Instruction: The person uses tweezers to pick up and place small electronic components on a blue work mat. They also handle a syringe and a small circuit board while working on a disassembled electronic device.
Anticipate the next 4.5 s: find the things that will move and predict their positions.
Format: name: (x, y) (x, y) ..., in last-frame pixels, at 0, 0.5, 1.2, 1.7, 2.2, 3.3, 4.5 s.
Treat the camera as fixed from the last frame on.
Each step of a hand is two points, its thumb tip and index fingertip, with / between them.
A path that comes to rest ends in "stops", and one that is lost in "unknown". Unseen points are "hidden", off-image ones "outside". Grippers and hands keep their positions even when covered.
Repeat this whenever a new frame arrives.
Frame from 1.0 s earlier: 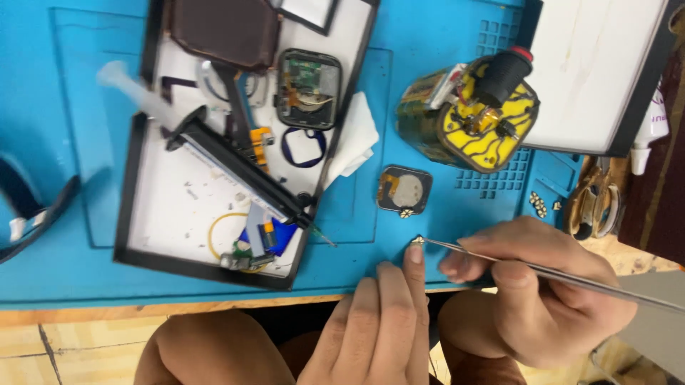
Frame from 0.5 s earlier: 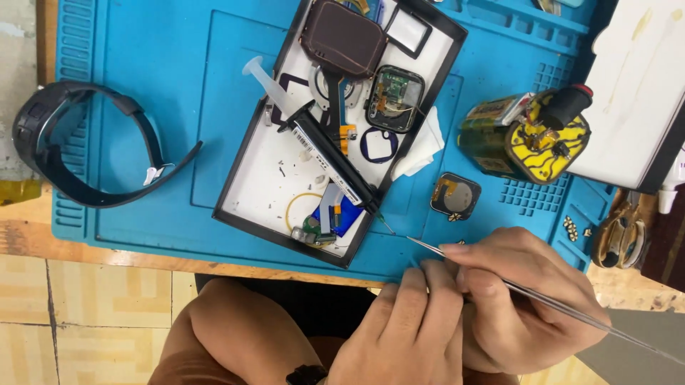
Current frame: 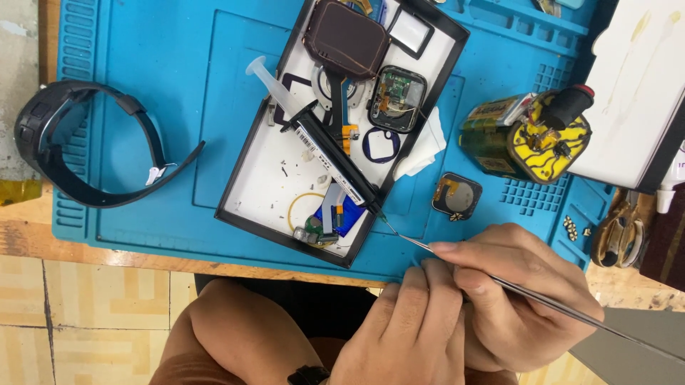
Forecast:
long metal tweezers: (541, 298) (539, 297) (604, 286) (603, 274) (589, 276) stops
left hand: (461, 303)/(452, 261) (456, 303)/(453, 263) (460, 284)/(458, 253) (465, 262)/(460, 251) stops
right hand: (462, 265)/(450, 248) (462, 264)/(450, 246) (568, 272)/(514, 246) (554, 257)/(517, 239) (534, 256)/(508, 241) stops

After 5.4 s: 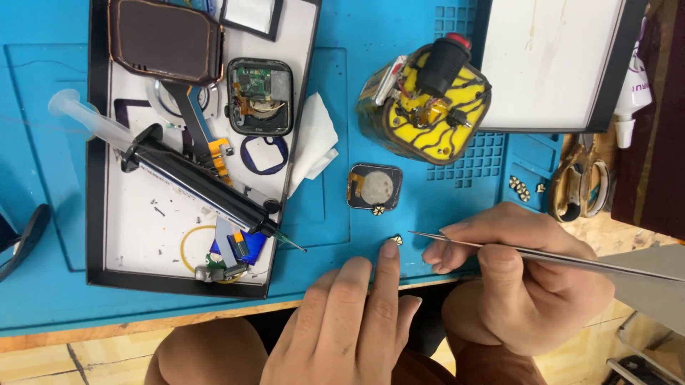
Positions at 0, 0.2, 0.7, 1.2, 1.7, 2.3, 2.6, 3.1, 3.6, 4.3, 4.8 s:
long metal tweezers: (548, 257) (551, 257) (564, 255) (568, 255) (550, 261) (524, 264) (525, 266) (520, 259) (518, 258) (519, 257) (531, 255)
left hand: (417, 301)/(390, 247) (418, 305)/(388, 251) (409, 284)/(396, 253) (409, 285)/(398, 253) (407, 285)/(398, 250) (404, 261)/(384, 266) (396, 245)/(384, 251) (379, 266)/(388, 241) (377, 264)/(391, 239) (383, 266)/(393, 242) (384, 263)/(388, 238)
right hand: (494, 245)/(461, 224) (502, 246)/(465, 226) (511, 249)/(471, 230) (517, 245)/(478, 230) (486, 253)/(454, 228) (474, 254)/(451, 233) (472, 248)/(450, 233) (471, 239)/(448, 226) (466, 242)/(442, 226) (466, 239)/(441, 223) (489, 240)/(454, 223)

